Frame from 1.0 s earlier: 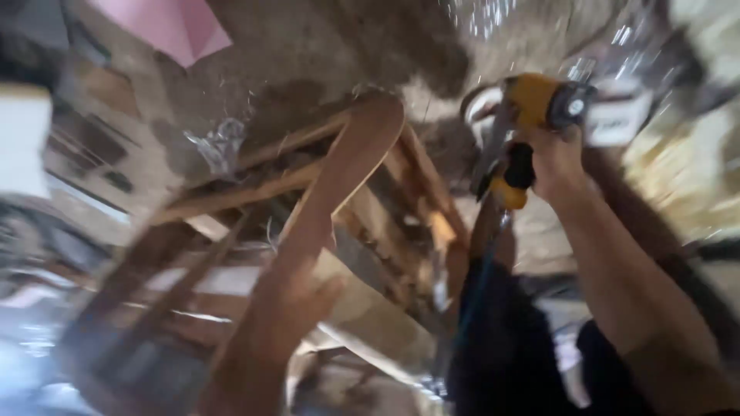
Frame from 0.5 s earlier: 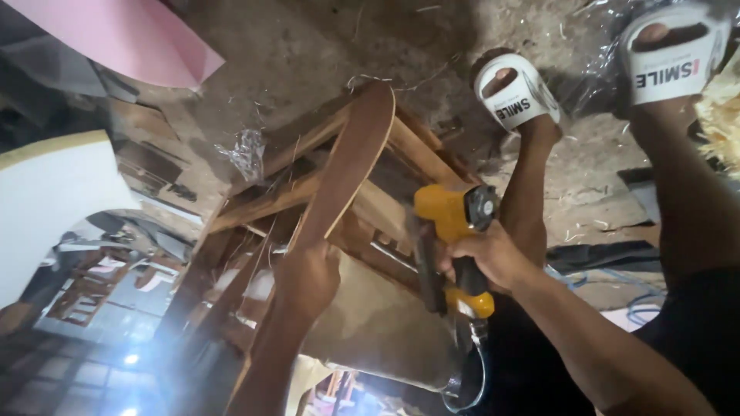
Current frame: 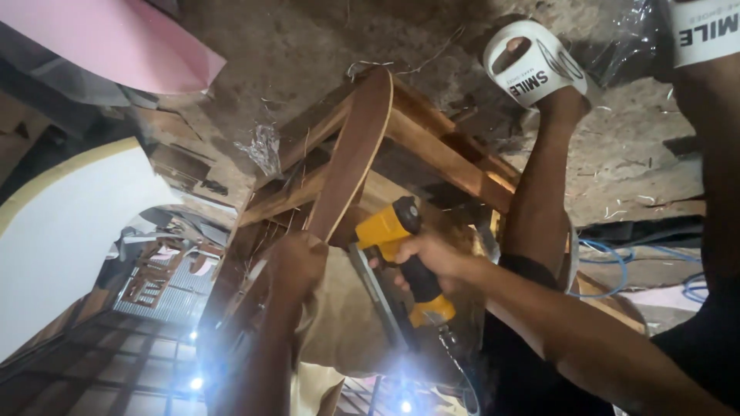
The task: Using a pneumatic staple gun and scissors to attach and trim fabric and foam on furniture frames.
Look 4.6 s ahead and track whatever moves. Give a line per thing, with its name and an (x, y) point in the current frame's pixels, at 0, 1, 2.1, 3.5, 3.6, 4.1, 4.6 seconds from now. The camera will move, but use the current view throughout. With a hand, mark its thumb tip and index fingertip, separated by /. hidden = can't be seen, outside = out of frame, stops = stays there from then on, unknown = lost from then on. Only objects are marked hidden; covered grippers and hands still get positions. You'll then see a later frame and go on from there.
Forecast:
yellow pneumatic staple gun: (399, 260) (418, 247) (517, 300) (496, 308) (494, 311) (492, 310) (470, 291)
beige upholstery fabric: (347, 318) (355, 323) (350, 304) (346, 303) (347, 305) (348, 305) (363, 316)
left hand: (324, 246)/(314, 246) (350, 271)/(339, 249) (440, 273)/(442, 261) (463, 307)/(446, 283) (462, 310)/(448, 283) (450, 310)/(446, 285) (411, 291)/(404, 277)
right hand: (400, 255)/(377, 245) (419, 246)/(399, 243) (516, 278)/(505, 287) (488, 291)/(481, 303) (488, 291)/(477, 297) (485, 294)/(478, 304) (466, 277)/(455, 286)

